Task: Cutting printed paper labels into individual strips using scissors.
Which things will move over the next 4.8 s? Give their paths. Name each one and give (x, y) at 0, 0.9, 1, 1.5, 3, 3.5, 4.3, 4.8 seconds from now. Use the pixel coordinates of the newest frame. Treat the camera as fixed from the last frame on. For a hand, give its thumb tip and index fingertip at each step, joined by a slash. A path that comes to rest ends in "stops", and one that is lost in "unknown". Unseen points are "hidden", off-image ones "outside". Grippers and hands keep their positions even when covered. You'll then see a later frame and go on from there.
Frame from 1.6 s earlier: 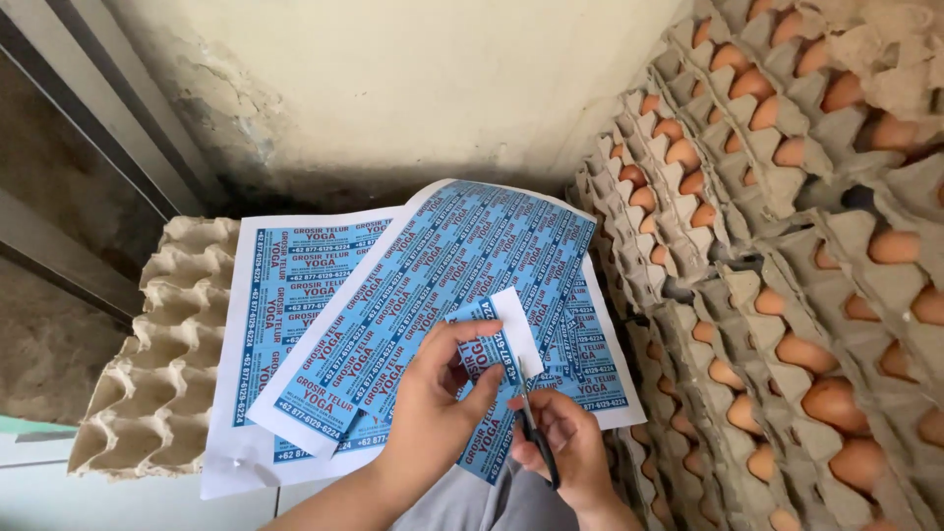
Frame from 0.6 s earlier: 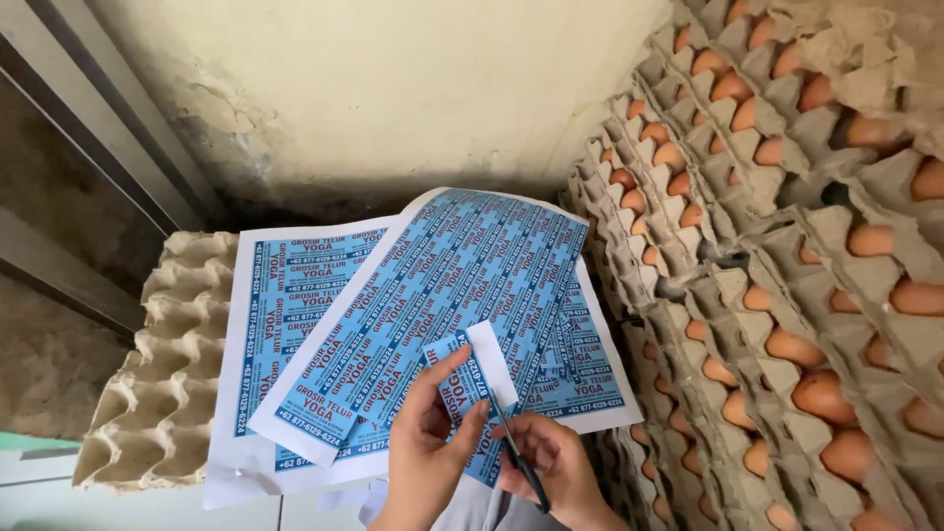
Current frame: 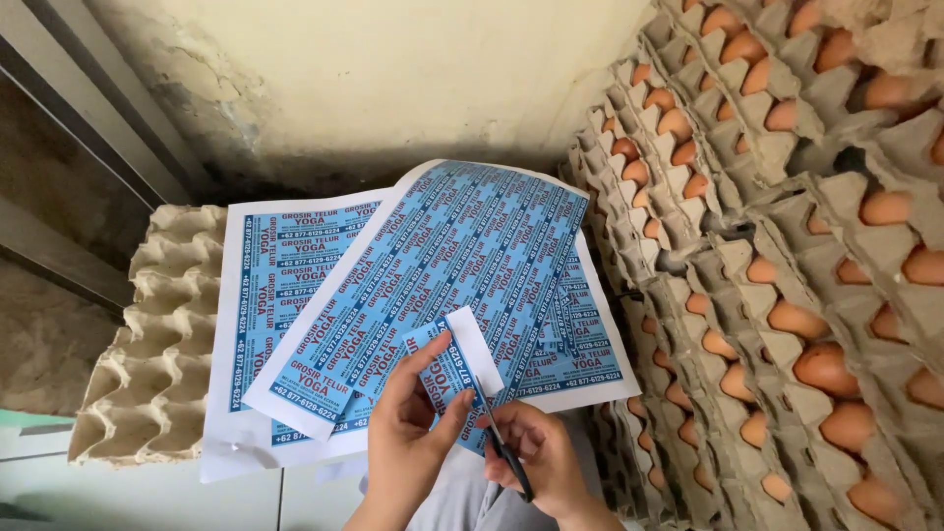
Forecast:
black-handled scissors: (499, 440) (500, 442) (499, 439) (503, 434) (502, 414) (502, 419) (510, 423) (512, 419)
small blue printed label: (440, 369) (442, 372) (447, 373) (454, 367) (462, 351) (468, 359) (474, 371) (476, 373)
white paper offcut strip: (475, 350) (477, 354) (481, 355) (487, 351) (496, 337) (499, 344) (505, 355) (507, 356)
left hand: (470, 394)/(444, 337) (471, 399)/(446, 339) (475, 402)/(453, 340) (479, 397)/(461, 333) (469, 355)/(460, 315) (476, 365)/(466, 322) (481, 375)/(475, 332) (483, 377)/(480, 337)
right hand: (482, 466)/(481, 428) (477, 467)/(484, 432) (480, 465)/(484, 429) (481, 453)/(484, 421) (482, 438)/(488, 406) (483, 443)/(494, 414) (483, 432)/(486, 387) (492, 430)/(483, 385)

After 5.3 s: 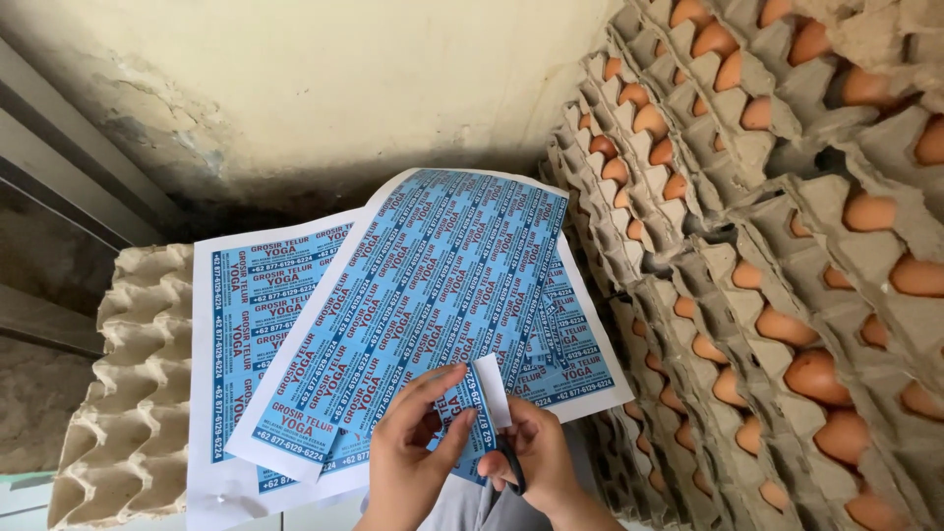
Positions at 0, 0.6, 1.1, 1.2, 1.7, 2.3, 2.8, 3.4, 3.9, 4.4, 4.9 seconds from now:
black-handled scissors: (503, 447) (505, 451) (510, 517) (514, 530) (527, 416) (584, 327) (579, 325) (567, 321) (541, 340) (627, 294) (625, 227)
small blue printed label: (463, 409) (463, 417) (411, 400) (403, 398) (469, 421) (554, 331) (555, 324) (544, 330) stops
white paper offcut strip: (493, 389) (494, 396) (481, 442) (463, 448) hidden hidden hidden hidden hidden hidden outside
partly cut sheet of blue labels: (413, 310) (413, 310) (413, 310) (413, 310) (413, 310) (413, 310) (413, 310) (414, 316) (402, 337) (493, 275) (473, 308)
left hand: (471, 414)/(464, 374) (472, 425)/(468, 387) (419, 407)/(400, 366) (409, 407)/(389, 367) (476, 447)/(457, 400) (478, 513)/(486, 484) outside/(477, 499) (421, 468)/(426, 449) (453, 506)/(458, 477) (389, 470)/(326, 411) (352, 430)/(292, 370)
right hand: (478, 463)/(475, 416) (479, 469)/(474, 420) outside/(462, 476) outside/(472, 497) (494, 439)/(504, 402) (565, 339)/(578, 319) (565, 338)/(583, 313) (549, 339)/(574, 313) (514, 354)/(523, 322) (580, 318)/(563, 258) (586, 246)/(571, 213)

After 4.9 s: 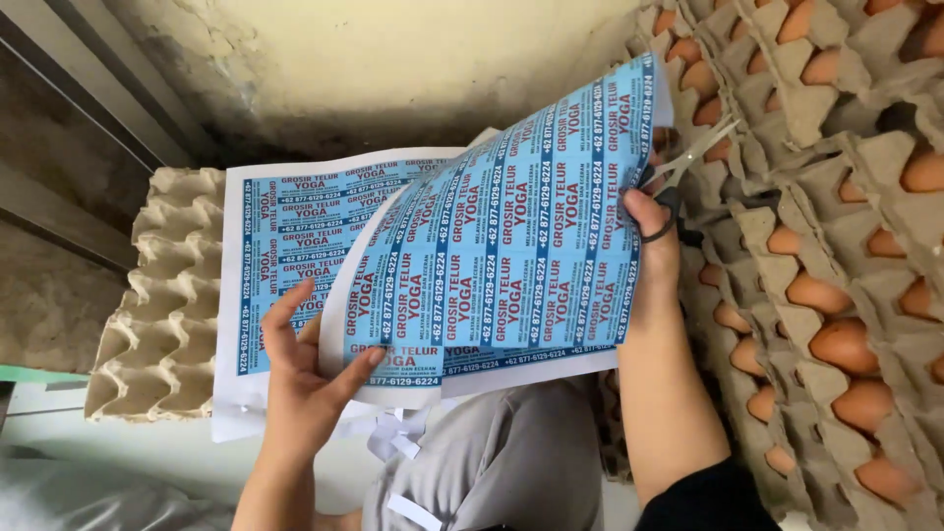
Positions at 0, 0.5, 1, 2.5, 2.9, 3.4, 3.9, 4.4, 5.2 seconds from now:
black-handled scissors: (671, 177) (624, 303) (530, 374) (617, 344) (658, 263) (529, 236) (542, 286) (577, 365) (505, 419)
partly cut sheet of blue labels: (499, 258) (434, 251) (434, 251) (438, 274) (305, 290) (299, 332) (290, 325) (287, 319) (286, 326)
left hand: (375, 357)/(322, 293) (380, 344)/(378, 301) (388, 348)/(384, 304) (296, 274)/(316, 255) (285, 380)/(264, 317) (380, 420)/(351, 379) (447, 403)/(421, 371) (437, 357)/(408, 323) (456, 367)/(464, 370)
right hand: (628, 194)/(615, 160) (604, 332)/(613, 292) (525, 412)/(518, 366) (578, 370)/(584, 324) (614, 283)/(628, 238) (516, 251)/(522, 207) (512, 282)/(530, 249) (550, 380)/(563, 342) (483, 447)/(500, 402)

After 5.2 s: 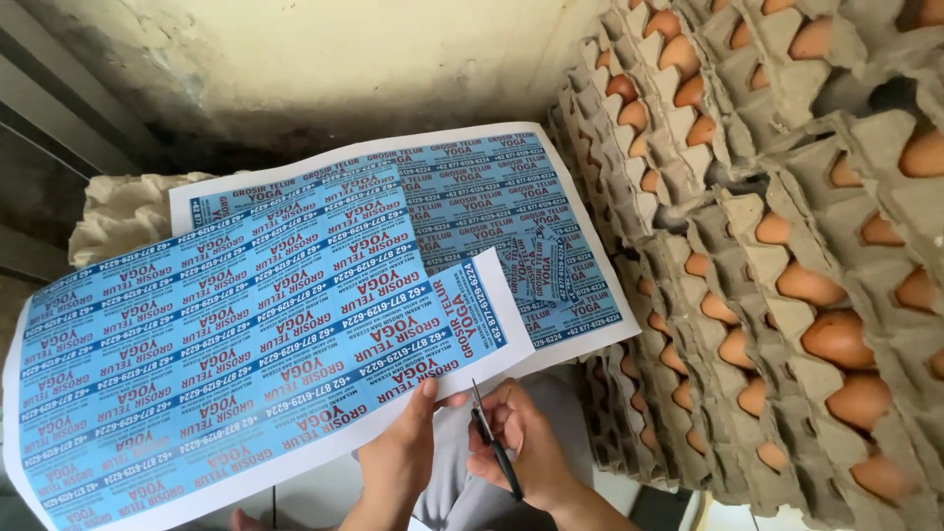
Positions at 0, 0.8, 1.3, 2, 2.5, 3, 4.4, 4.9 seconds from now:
blue label with white corner margin: (481, 305) (477, 310) (476, 311) (479, 313) (480, 315) (482, 320) (485, 331) (487, 334)
left hand: (430, 380)/(440, 381) (430, 383)/(422, 373) (426, 383)/(425, 378) (429, 387)/(426, 380) (428, 389)/(416, 374) (432, 391)/(438, 396) (436, 397)/(443, 407) (436, 399)/(451, 418)

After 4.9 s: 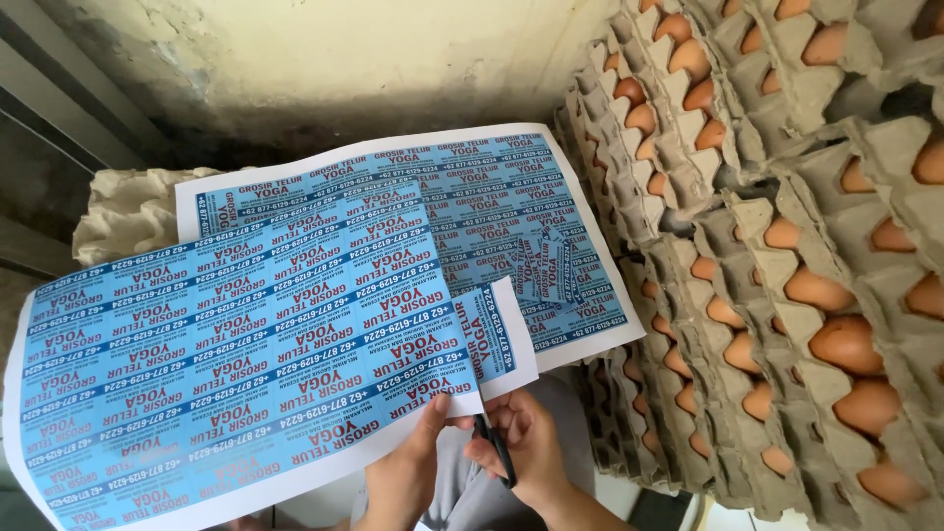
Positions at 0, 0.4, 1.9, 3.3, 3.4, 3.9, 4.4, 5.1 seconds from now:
black-handled scissors: (490, 429) (494, 432) (492, 420) (497, 421) (496, 421) (497, 417) (497, 411) (496, 409)
blue label with white corner margin: (494, 333) (498, 340) (498, 338) (514, 358) stops
left hand: (442, 396)/(457, 416) (446, 400)/(456, 418) (441, 401)/(411, 371) (449, 417)/(415, 385) (453, 414)/(439, 410) (456, 417)/(460, 454) (458, 418)/(463, 453) (457, 418)/(462, 440)
right hand: (467, 447)/(480, 414) (471, 444)/(470, 399) (466, 427)/(465, 395) (466, 433)/(467, 389) (466, 433)/(466, 395) (470, 429)/(476, 370) stops

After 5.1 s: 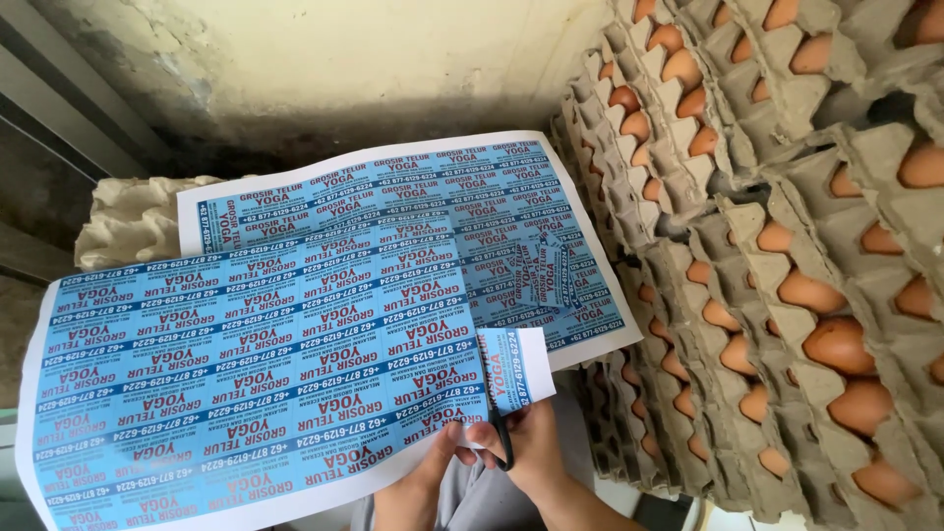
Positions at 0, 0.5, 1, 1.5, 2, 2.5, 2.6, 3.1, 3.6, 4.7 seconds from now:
black-handled scissors: (496, 414) (519, 396) (555, 395) (544, 388) (468, 431) (540, 387) (554, 364) (528, 356) (512, 402) (483, 441)
partly cut sheet of blue labels: (261, 376) (235, 362) (281, 350) (238, 361) (225, 353) stops
blue label with white corner margin: (516, 369) (530, 356) (562, 349) (548, 343) (454, 381) (410, 375) (427, 377) (435, 385) (408, 379) (422, 387)
left hand: (458, 423)/(463, 446) (388, 398)/(398, 441) (227, 497)/(219, 513) outside/(91, 471) (225, 468)/(182, 394) (366, 382)/(360, 384) (383, 388)/(377, 388) (453, 413)/(450, 402) (449, 386)/(442, 388) (463, 393)/(460, 405)
right hand: (468, 428)/(477, 379) (504, 409)/(492, 380) (537, 393)/(532, 382) (528, 391)/(514, 373) (486, 451)/(443, 441) (529, 422)/(512, 389) (531, 402)/(518, 357) (483, 372)/(503, 341) (492, 429)/(500, 385) (464, 478)/(478, 429)

